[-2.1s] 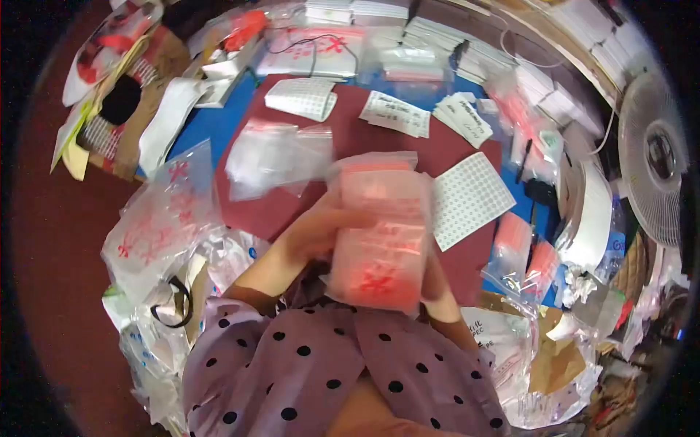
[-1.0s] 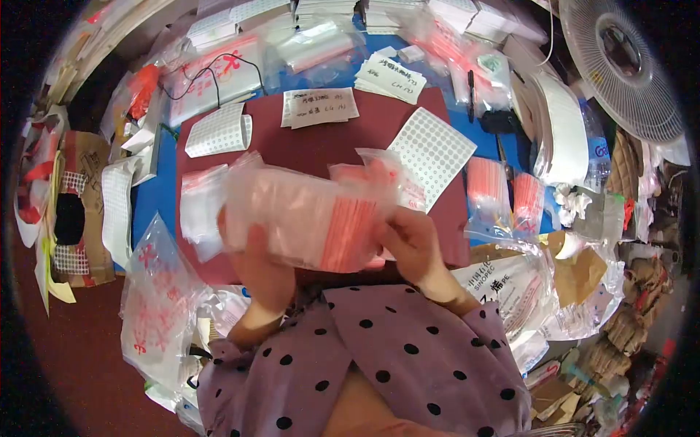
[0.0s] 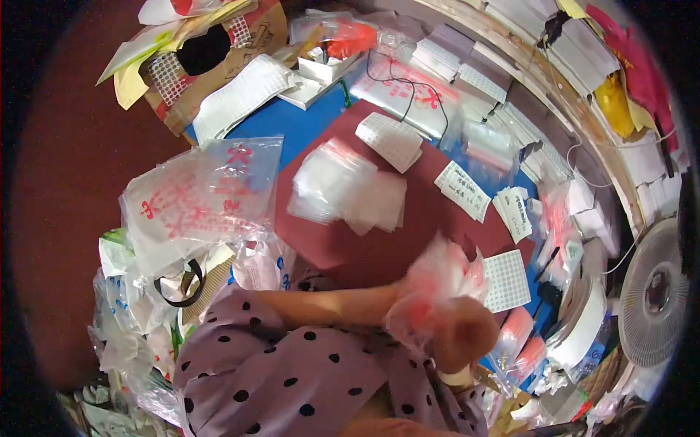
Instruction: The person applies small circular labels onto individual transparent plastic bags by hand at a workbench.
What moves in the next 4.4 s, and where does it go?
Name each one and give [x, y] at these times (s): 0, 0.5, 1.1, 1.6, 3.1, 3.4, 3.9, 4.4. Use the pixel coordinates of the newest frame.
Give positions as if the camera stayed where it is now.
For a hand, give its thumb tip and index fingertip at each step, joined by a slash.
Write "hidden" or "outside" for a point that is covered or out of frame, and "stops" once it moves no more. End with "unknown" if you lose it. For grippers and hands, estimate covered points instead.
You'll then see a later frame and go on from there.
stack of small red-striped zip bags: [427, 311] [435, 301] [432, 298] [457, 292] [397, 267] [399, 263] [373, 197] [378, 203]
stack of small red-striped zip bags: hidden hidden hidden [477, 276] [477, 276] [477, 276] [475, 287] [470, 310]
clear plastic wrapper with red print: [424, 306] [438, 278] [436, 280] [335, 84] [327, 102] stops
clear plastic wrapper with red print: hidden hidden hidden [477, 276] [477, 276] [477, 276] [477, 286] [474, 307]
left hand: [445, 316]/[448, 308] [393, 256]/[431, 221] [410, 259]/[422, 259] [291, 103]/[283, 99] [396, 268]/[403, 262] [399, 255]/[405, 253] [362, 198]/[356, 159] [418, 272]/[434, 261]
right hand: [442, 309]/[444, 316] [419, 306]/[457, 283] [448, 298]/[463, 251] [462, 332]/[479, 315] [424, 271]/[434, 279] [423, 264]/[429, 264] [457, 299]/[490, 271] [428, 360]/[460, 331]

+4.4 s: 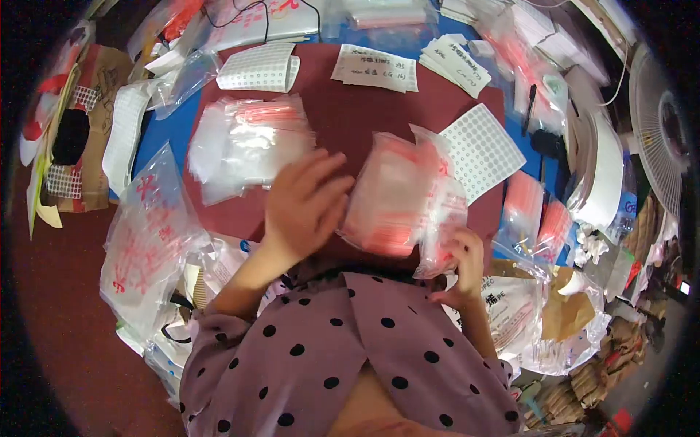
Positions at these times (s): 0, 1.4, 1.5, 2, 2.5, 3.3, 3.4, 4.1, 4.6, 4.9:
stack of small red-striped zip bags: [442, 208] [372, 269] [356, 275] [315, 256] [342, 233] [348, 233] [335, 217] [318, 207] [283, 140] [296, 132]
stack of small red-striped zip bags: hidden [428, 166] [428, 166] [428, 166] [428, 166] [428, 166] [428, 166] [428, 166] [430, 181] [434, 175]
clear plastic wrapper with red print: [442, 205] [373, 259] [361, 264] [306, 233] [357, 217] [174, 78] stops
clear plastic wrapper with red print: hidden [428, 166] [428, 166] [428, 166] [428, 166] [428, 166] [428, 166] [428, 166] [428, 181] [432, 175]
left hand: [337, 198]/[347, 176] [314, 301]/[302, 317] [295, 311]/[288, 329] [218, 215]/[237, 173] [290, 230]/[324, 203] [358, 276]/[395, 229] [353, 247]/[376, 208] [319, 212]/[335, 185] [289, 145]/[262, 117] [321, 164]/[325, 131]
right hand: [422, 285]/[443, 238] [373, 292]/[411, 293] [398, 271]/[429, 282] [352, 251]/[353, 216] [341, 252]/[340, 203] [352, 235]/[357, 196] [355, 202]/[397, 157] [378, 199]/[378, 197] [403, 238]/[432, 171] [432, 223]/[439, 201]

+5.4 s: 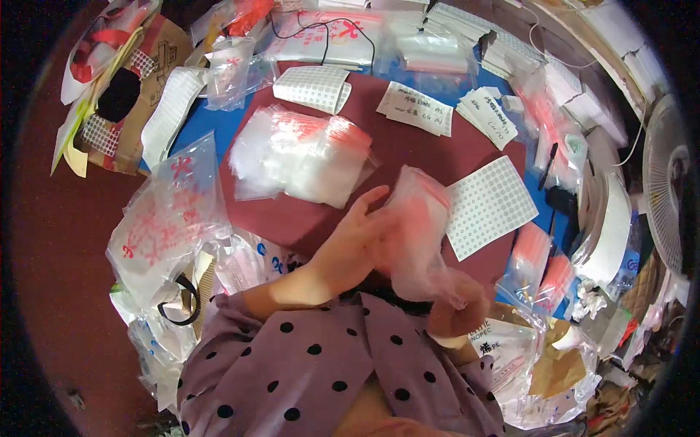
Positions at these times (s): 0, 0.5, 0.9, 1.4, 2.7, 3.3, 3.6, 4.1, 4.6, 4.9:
stack of small red-striped zip bags: [418, 249] [398, 266] [413, 286] [409, 299] [430, 235] [409, 273] [390, 221] [356, 182] [348, 153] [350, 151]
stack of small red-striped zip bags: hidden [414, 210] [414, 210] [414, 210] [414, 210] [414, 210] [414, 210] [405, 227] [440, 242] [437, 260]
clear plastic wrapper with red print: [418, 249] [396, 266] [405, 285] [377, 293] [356, 199] [231, 75] stops
clear plastic wrapper with red print: hidden [414, 210] [414, 210] [414, 210] [414, 210] [414, 210] [414, 210] [403, 226] [439, 241] [438, 259]
left hand: [396, 223]/[396, 194] [395, 279]/[398, 244] [412, 299]/[398, 290] [367, 291]/[360, 318] [232, 160]/[258, 155] [382, 294]/[418, 245] [382, 241]/[397, 211] [349, 195]/[348, 181] [349, 165]/[358, 136] [413, 261]/[425, 236]
right hand: [433, 287]/[432, 282] [428, 282]/[431, 266] [421, 309]/[426, 309] [469, 288]/[471, 306] [447, 264]/[460, 233] [391, 296]/[386, 252] [394, 229]/[415, 213] [398, 231]/[416, 206] [435, 272]/[444, 248] [488, 255]/[486, 240]

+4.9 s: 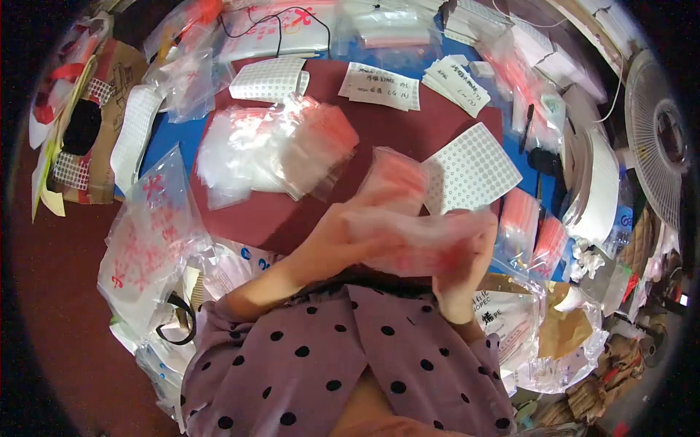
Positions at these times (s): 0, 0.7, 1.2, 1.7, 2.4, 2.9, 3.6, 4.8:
stack of small red-striped zip bags: [421, 240] [384, 274] [369, 271] [337, 203] [395, 194] [387, 244] [342, 194] [303, 147]
stack of small red-striped zip bags: [392, 188] [392, 188] [392, 188] [392, 188] [392, 188] [392, 188] [392, 188] [450, 196]
clear plastic wrapper with red print: [421, 240] [385, 273] [369, 270] [308, 184] [295, 159] [188, 79] stops
clear plastic wrapper with red print: [392, 188] [392, 188] [392, 188] [392, 188] [392, 188] [392, 188] [392, 188] [450, 196]
left hand: [393, 248]/[402, 220] [386, 284]/[366, 295] [325, 292]/[316, 310] [250, 205]/[313, 163] [193, 143]/[231, 129] [349, 244]/[367, 183] [337, 206]/[351, 175] [359, 160]/[360, 144]
right hand: [474, 231]/[470, 214] [374, 289]/[382, 285] [426, 251]/[422, 267] [362, 272]/[369, 234] [435, 217]/[418, 189] [375, 258]/[376, 233] [374, 199]/[376, 193] [484, 233]/[475, 218]

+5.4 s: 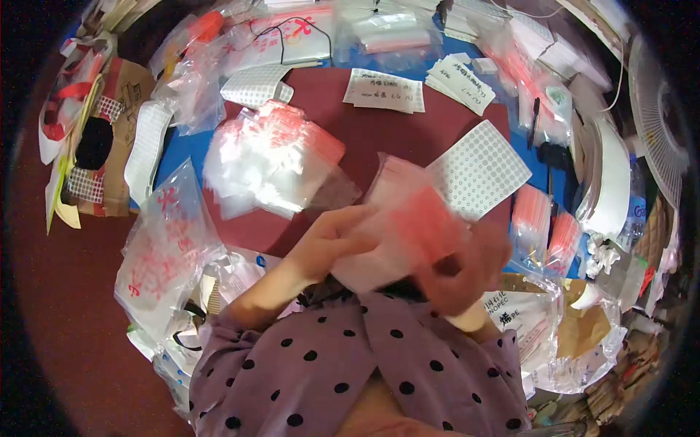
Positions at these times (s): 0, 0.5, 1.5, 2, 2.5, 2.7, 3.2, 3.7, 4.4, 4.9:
stack of small red-striped zip bags: [402, 238] [403, 269] [358, 219] [373, 224] [419, 201] [401, 215] [350, 200] [336, 201] [331, 171] [330, 160]
stack of small red-striped zip bags: [396, 180] [396, 180] [396, 180] [396, 180] [396, 180] [396, 180] [396, 180] [396, 180] [394, 201] [416, 238]
clear plastic wrapper with red print: [402, 238] [404, 269] [356, 197] [329, 205] [210, 84] [194, 93] stops
clear plastic wrapper with red print: [396, 180] [396, 180] [396, 180] [396, 180] [396, 180] [396, 180] [396, 180] [396, 180] [395, 201] [419, 237]
left hand: [373, 245]/[390, 215] [381, 295]/[360, 290] [327, 209]/[374, 190] [237, 212]/[272, 180] [170, 102]/[179, 95] [236, 130]/[241, 110] [343, 224]/[357, 202] [329, 211]/[337, 191] [341, 201]/[350, 170] [381, 224]/[382, 197]
right hand: [407, 256]/[421, 236] [405, 291]/[401, 286] [366, 293]/[371, 280] [378, 242]/[367, 205] [426, 230]/[436, 201] [403, 243]/[408, 212] [358, 202]/[381, 184] [375, 195]/[371, 191] [407, 242]/[403, 220] [474, 221]/[466, 205]

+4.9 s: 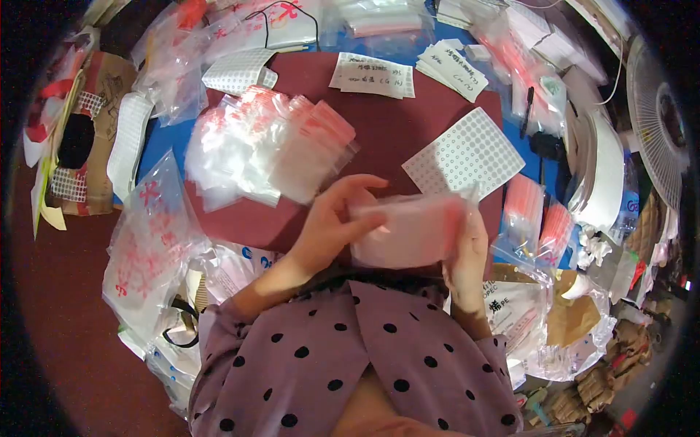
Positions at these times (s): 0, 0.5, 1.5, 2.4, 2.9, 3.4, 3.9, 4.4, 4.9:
stack of small red-striped zip bags: [407, 231] [415, 266] [367, 223] [398, 210] [309, 254] [302, 192] [275, 186] [300, 163] [353, 180]
clear plastic wrapper with red print: [410, 229] [413, 263] [341, 194] [180, 56] [170, 81] stops
left hand: [370, 216]/[371, 186] [386, 288]/[384, 284] [327, 224]/[357, 185] [158, 84]/[165, 76] [357, 283]/[394, 248] [333, 202]/[350, 194] [300, 208]/[317, 199] [328, 218]/[331, 180] [376, 209]/[378, 173]
right hand: [467, 212]/[459, 195] [392, 299]/[396, 289] [360, 286]/[366, 254] [423, 240]/[425, 212] [369, 241]/[360, 213] [377, 188]/[382, 189] [329, 186]/[337, 139] [371, 167]/[403, 118] [471, 179]/[491, 160]

